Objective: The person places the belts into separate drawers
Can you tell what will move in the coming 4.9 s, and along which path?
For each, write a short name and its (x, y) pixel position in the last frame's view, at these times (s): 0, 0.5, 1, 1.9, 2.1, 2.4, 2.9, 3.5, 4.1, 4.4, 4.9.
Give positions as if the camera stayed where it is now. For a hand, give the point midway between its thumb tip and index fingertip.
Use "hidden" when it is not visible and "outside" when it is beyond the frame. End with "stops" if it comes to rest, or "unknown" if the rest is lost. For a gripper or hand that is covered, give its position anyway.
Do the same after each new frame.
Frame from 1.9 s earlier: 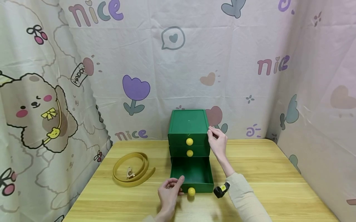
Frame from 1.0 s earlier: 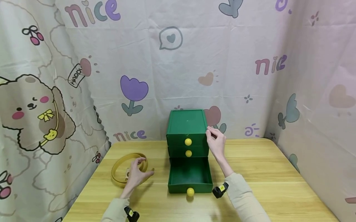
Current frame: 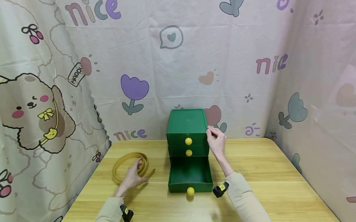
coiled mustard yellow belt: (131, 169) (131, 169) (133, 168) (134, 168) (134, 167) (133, 166) (134, 165) (136, 164) (140, 163) (145, 164) (144, 163)

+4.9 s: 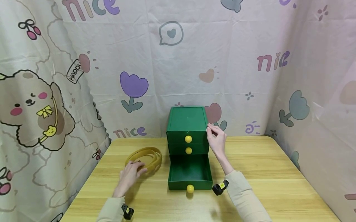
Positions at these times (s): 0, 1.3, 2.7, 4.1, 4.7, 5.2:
coiled mustard yellow belt: (144, 161) (151, 160) (182, 169) (190, 166) stops
left hand: (142, 169) (143, 170) (169, 181) (181, 175) (182, 177) (182, 178)

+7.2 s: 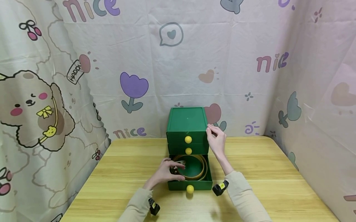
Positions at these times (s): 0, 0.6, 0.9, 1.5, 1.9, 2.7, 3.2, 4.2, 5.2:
green bottom drawer with yellow knob: (190, 178) (190, 178) (190, 178) (190, 178) (190, 178) (190, 177) (190, 176) (189, 174) (189, 170)
left hand: (181, 175) (180, 174) (182, 178) (186, 188) (188, 194) (187, 192) (186, 190) (185, 188) (186, 183)

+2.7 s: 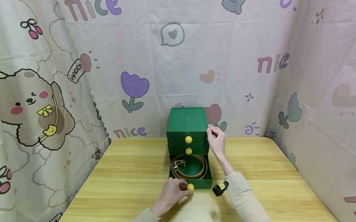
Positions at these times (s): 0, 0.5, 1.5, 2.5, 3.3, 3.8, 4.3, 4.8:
green bottom drawer with yellow knob: (190, 177) (190, 176) (189, 174) (189, 171) (189, 168) (189, 166) stops
left hand: (187, 192) (186, 190) (185, 188) (186, 184) (187, 178) (187, 176) (187, 174) (187, 172)

